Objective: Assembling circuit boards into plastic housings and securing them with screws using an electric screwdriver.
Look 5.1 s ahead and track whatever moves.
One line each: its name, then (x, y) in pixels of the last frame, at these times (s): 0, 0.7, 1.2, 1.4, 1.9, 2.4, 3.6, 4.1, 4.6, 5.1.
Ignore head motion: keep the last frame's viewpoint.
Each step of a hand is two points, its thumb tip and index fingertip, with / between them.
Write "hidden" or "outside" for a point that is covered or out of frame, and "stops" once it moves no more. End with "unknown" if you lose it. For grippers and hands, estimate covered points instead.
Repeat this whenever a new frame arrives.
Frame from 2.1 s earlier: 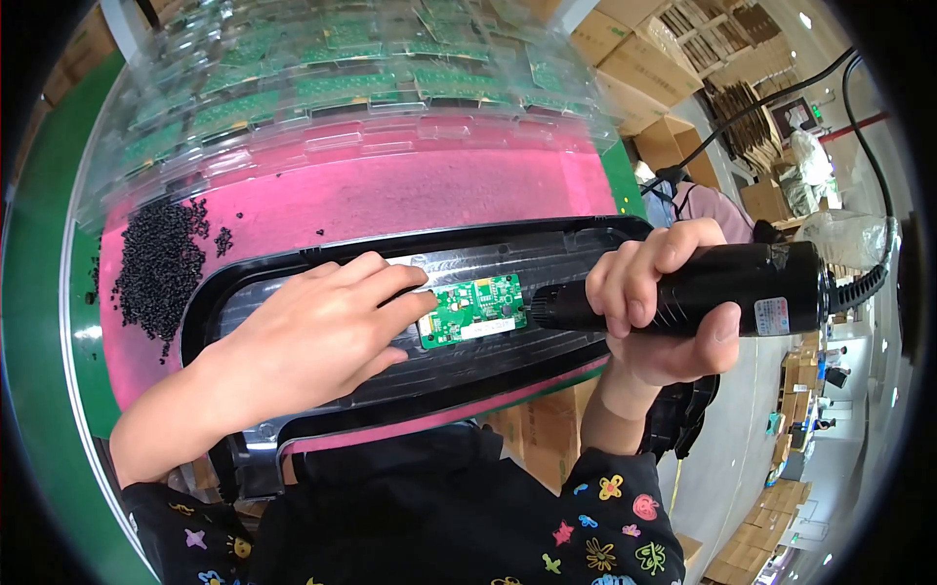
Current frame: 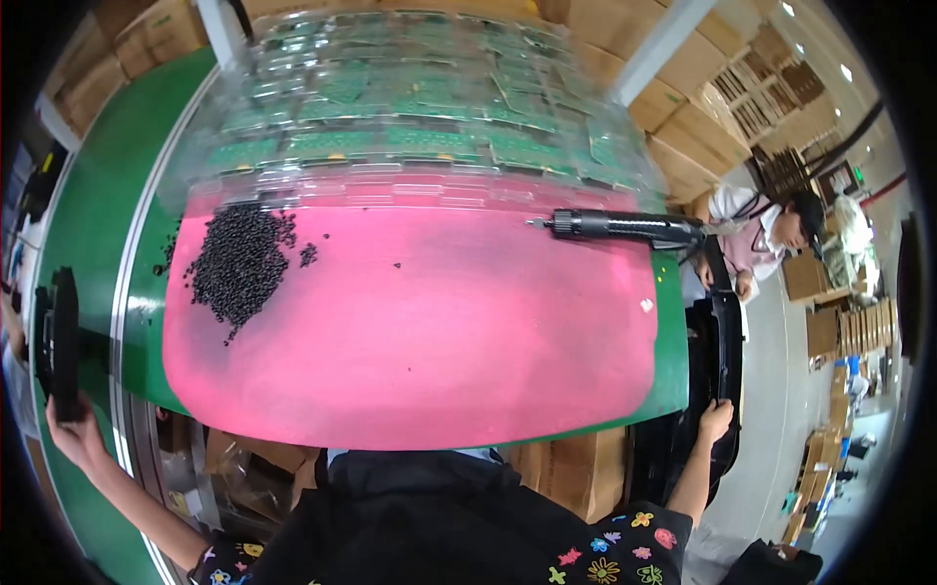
black plastic housing: (61, 345) (80, 458) stops
black plastic housing: (722, 344) (631, 313) (452, 378) (463, 368) (454, 369) stops
green circuit board: hidden hidden hidden hidden hidden hidden (344, 194) (498, 280) (505, 346) (498, 342)
left hand: (51, 401)/(53, 390) (215, 248)/(226, 180) (357, 304)/(341, 289) (358, 303)/(339, 287) (358, 304)/(340, 286) (361, 303)/(341, 284) (315, 218)/(310, 109) (498, 307)/(510, 217) (445, 380)/(464, 315) (442, 378)/(456, 315)
right hand: (713, 401)/(719, 402) (727, 406)/(733, 404) (537, 207)/(545, 193) (578, 77)/(574, 58) (570, 80)/(561, 56) (568, 87)/(558, 70) (406, 267)/(394, 229) (587, 301)/(607, 230) (550, 374)/(558, 316) (543, 367)/(546, 313)

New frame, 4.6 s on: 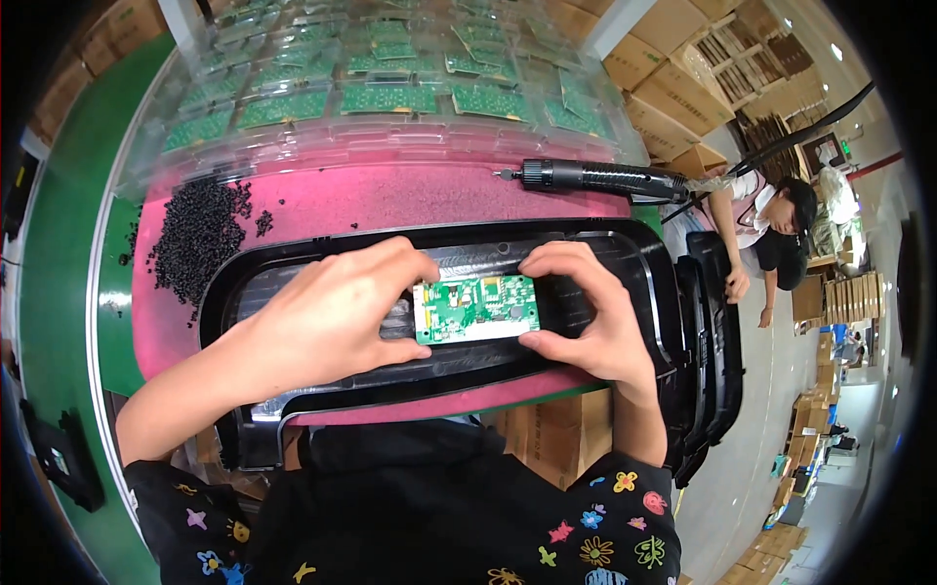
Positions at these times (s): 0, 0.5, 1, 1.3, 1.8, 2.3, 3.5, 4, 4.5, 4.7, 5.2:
black electric screwdriver: (600, 177) (600, 177) (600, 177) (600, 177) (603, 165) (596, 117) (600, 249) (545, 212) (363, 268) (403, 277) (629, 348)
left hand: (413, 347)/(429, 276) (411, 345)/(422, 277) (413, 342)/(426, 277) (390, 301)/(395, 241) (265, 231)/(281, 192) (266, 214)/(274, 196) (405, 175)/(422, 156) (389, 151)/(401, 147) (352, 134)/(367, 140) (359, 177)/(373, 177) (407, 282)/(450, 248)
right hand: (527, 338)/(532, 274) (519, 330)/(520, 272) (520, 331)/(519, 273) (537, 326)/(543, 249) (651, 169)/(665, 146) (665, 88)/(621, 61) (792, 239)/(705, 158) (607, 163)/(546, 140) (252, 330)/(267, 256) (282, 347)/(293, 263) (815, 422)/(794, 304)

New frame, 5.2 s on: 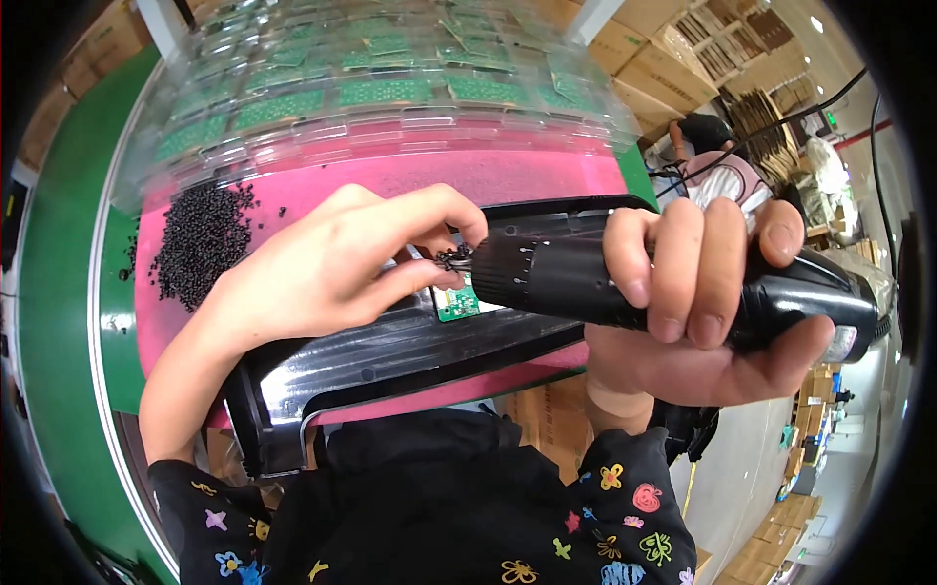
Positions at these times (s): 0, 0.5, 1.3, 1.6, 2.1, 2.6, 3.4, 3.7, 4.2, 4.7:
black electric screwdriver: (674, 285) (674, 267) (652, 257) (675, 225) (660, 209) (661, 197) (645, 321) (643, 329) (632, 343) (684, 267)
left hand: (423, 267)/(463, 230) (444, 257)/(465, 219) (437, 281)/(446, 257) (435, 256)/(431, 244) (438, 312)/(431, 298) (427, 319)/(438, 300) (454, 279)/(442, 288) (450, 279)/(435, 292) (451, 278)/(436, 302) (432, 290)/(424, 276)
right hand: (831, 359)/(800, 247) (833, 354)/(801, 236) (807, 315)/(760, 214) (797, 272)/(733, 186) (717, 201)/(658, 165) (697, 186)/(640, 155) (801, 395)/(778, 315) (793, 426)/(775, 337) (761, 463)/(763, 363) (751, 279)/(695, 226)

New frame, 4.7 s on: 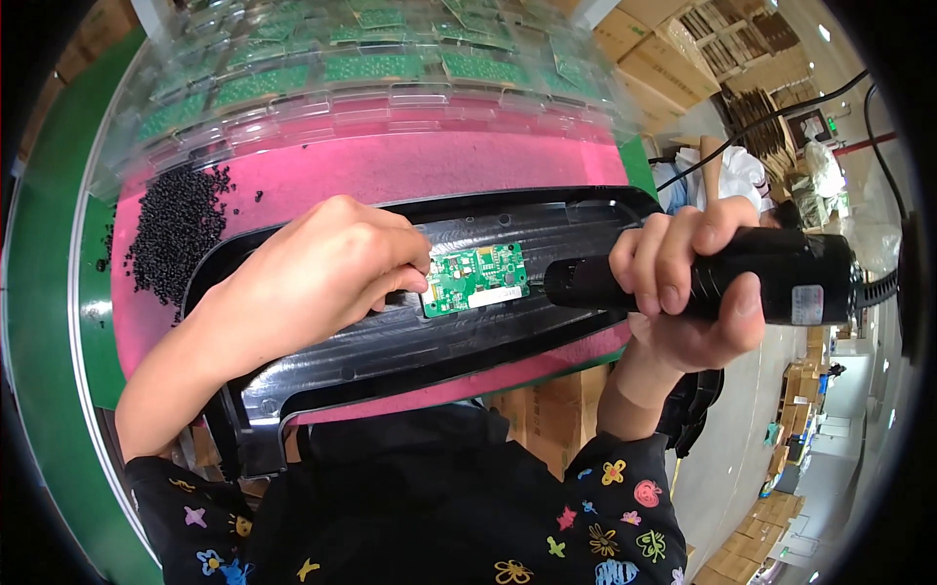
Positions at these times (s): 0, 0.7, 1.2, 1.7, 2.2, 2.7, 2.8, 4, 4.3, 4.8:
black electric screwdriver: (700, 278) (681, 259) (673, 247) (679, 315) (648, 236) (583, 190) (566, 177) (653, 321) (614, 325) (575, 315)
left hand: (418, 284)/(409, 268) (410, 301)/(397, 284) (407, 282)/(404, 264) (440, 288)/(451, 264) (410, 246)/(430, 224) (408, 213)/(395, 203) (411, 201)/(390, 193) (439, 309)/(440, 242) (419, 221)/(375, 136) (384, 168)/(364, 121)
right hand: (767, 294)/(711, 230) (732, 268)/(674, 209) (707, 260)/(650, 203) (837, 425)/(832, 307) (800, 273)/(682, 162) (591, 176)/(532, 138) (559, 173)/(513, 138) (807, 429)/(761, 284) (681, 400)/(611, 273) (513, 407)/(507, 284)

